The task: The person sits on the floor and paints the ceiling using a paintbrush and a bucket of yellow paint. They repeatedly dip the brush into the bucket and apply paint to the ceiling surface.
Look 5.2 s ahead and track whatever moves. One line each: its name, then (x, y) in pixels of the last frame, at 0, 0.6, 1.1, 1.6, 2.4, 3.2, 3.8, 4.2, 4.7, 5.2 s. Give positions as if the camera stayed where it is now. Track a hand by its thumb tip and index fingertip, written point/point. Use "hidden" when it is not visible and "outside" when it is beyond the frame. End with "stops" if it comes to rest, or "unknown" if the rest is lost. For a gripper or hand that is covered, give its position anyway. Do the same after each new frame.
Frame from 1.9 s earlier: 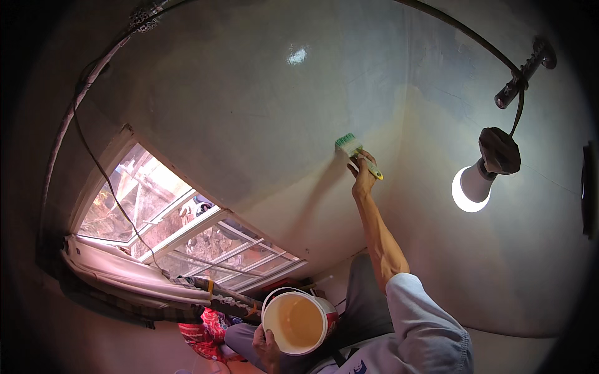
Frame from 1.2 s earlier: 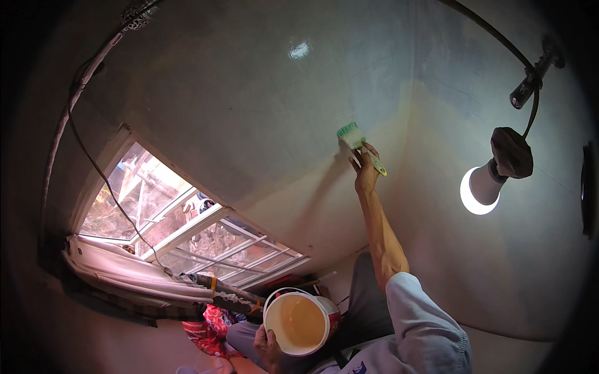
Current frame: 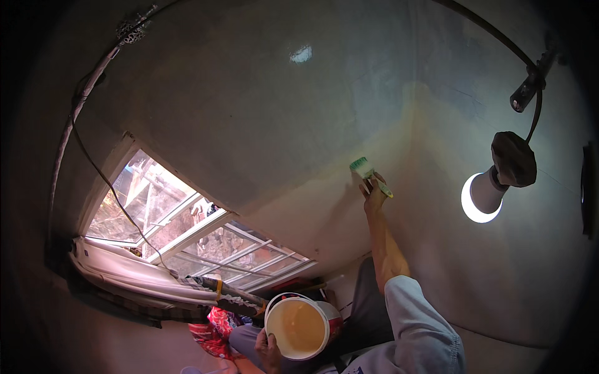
green-bristled paintbrush with yellow-tipped handle: (370, 176) (371, 131) (383, 161) (378, 130) (376, 141) (382, 128) (377, 165) (373, 101) (372, 179) (357, 200)
right hand: (373, 177)/(375, 173) (378, 135)/(378, 130) (385, 160)/(386, 157) (385, 134)/(386, 129) (379, 143)/(380, 136) (379, 126)/(380, 122) (378, 166)/(380, 160) (374, 103)/(375, 95) (373, 179)/(374, 174) (369, 204)/(366, 195)

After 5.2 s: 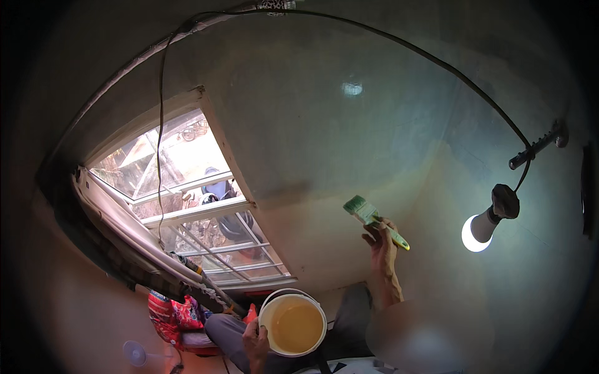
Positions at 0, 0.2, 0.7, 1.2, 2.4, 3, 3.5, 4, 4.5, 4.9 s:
green-bristled paintbrush with yellow-tipped handle: (374, 221) (338, 285) (334, 307) (335, 308) (335, 279) (319, 278) (321, 283) (361, 264) (425, 133) (442, 84)
white paint bucket with red label: (293, 324) (295, 323) (294, 322) (294, 323) (315, 285) (324, 284) (324, 283) (303, 301) hidden hidden
left hand: (262, 327)/(262, 318) (264, 328)/(265, 318) (264, 327)/(266, 316) (264, 328)/(265, 317) (280, 286)/(278, 270) (290, 285)/(285, 270) (293, 285)/(289, 274) (268, 303)/(268, 289) unknown
right hand: (384, 225)/(382, 219) (339, 287)/(340, 281) (324, 307)/(323, 303) (324, 305)/(322, 303) (334, 282)/(329, 275) (319, 284)/(313, 279) (324, 286)/(318, 280) (377, 261)/(367, 256) (429, 139)/(428, 133) (445, 82)/(443, 81)

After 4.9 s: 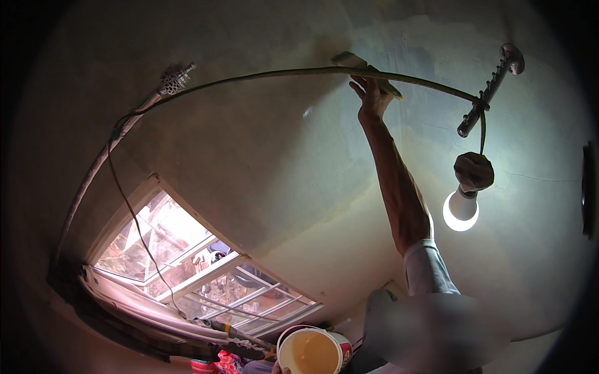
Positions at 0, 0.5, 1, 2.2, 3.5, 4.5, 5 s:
green-bristled paintbrush with yellow-tipped handle: (369, 73) (370, 100) (350, 32) (350, 100) (357, 112) (371, 126) (374, 179)
right hand: (369, 70)/(369, 69) (368, 94)/(367, 91) (347, 27)/(346, 28) (361, 92)/(362, 89) (356, 108)/(355, 108) (370, 130)/(369, 124) (372, 176)/(372, 172)

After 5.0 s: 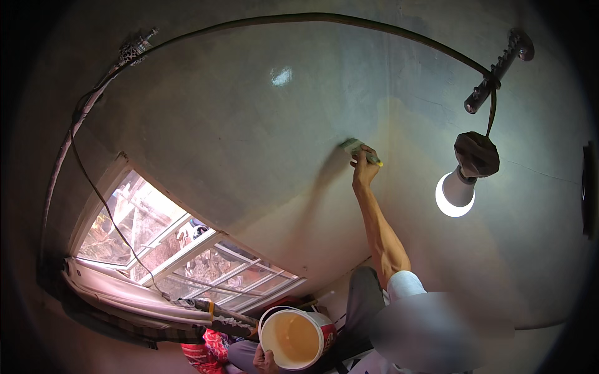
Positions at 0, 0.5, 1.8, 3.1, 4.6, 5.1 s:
green-bristled paintbrush with yellow-tipped handle: (361, 151) (352, 135) (355, 143) (371, 169) (383, 137) (384, 152)
right hand: (359, 149)/(359, 144) (354, 142)/(354, 133) (361, 146)/(361, 138) (372, 171)/(373, 166) (381, 136)/(382, 133) (388, 150)/(389, 148)

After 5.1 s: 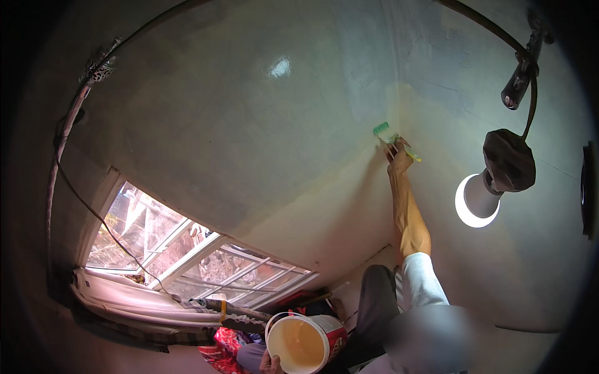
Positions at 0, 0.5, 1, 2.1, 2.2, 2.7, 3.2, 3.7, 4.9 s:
green-bristled paintbrush with yellow-tipped handle: (395, 141) (399, 119) (393, 145) (375, 143) (375, 159) (369, 134) (339, 277) outside outside
right hand: (400, 140)/(401, 137) (402, 121)/(403, 116) (391, 144)/(393, 139) (379, 145)/(380, 139) (379, 161)/(380, 155) (374, 139)/(374, 132) (331, 276)/(330, 272) outside outside

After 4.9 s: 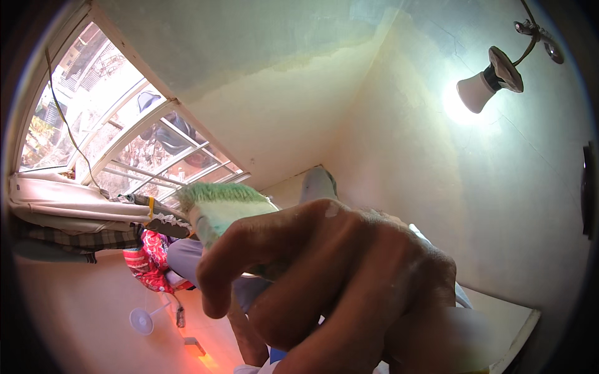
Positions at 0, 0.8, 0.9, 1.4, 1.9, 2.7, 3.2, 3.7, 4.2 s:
green-bristled paintbrush with yellow-tipped handle: (248, 224) (233, 233) (243, 236) (250, 236) (255, 211) (382, 30) (378, 34) outside (374, 38)
white paint bucket with red label: hidden (255, 233) (258, 232) (257, 232) (253, 233) (241, 236) stops
left hand: (217, 248)/(214, 234) (225, 248)/(219, 234) (227, 245)/(221, 231) (227, 247)/(220, 232) (222, 247)/(220, 234) (215, 254)/(208, 244) (210, 254)/(205, 244) (215, 257)/(207, 246) (214, 252)/(208, 240)
right hand: outside/(333, 357) (231, 247)/(232, 234) (248, 243)/(241, 236) (252, 239)/(247, 237) (250, 204)/(253, 207) (391, 35)/(388, 33) (381, 36)/(380, 34) outside (376, 36)/(375, 34)

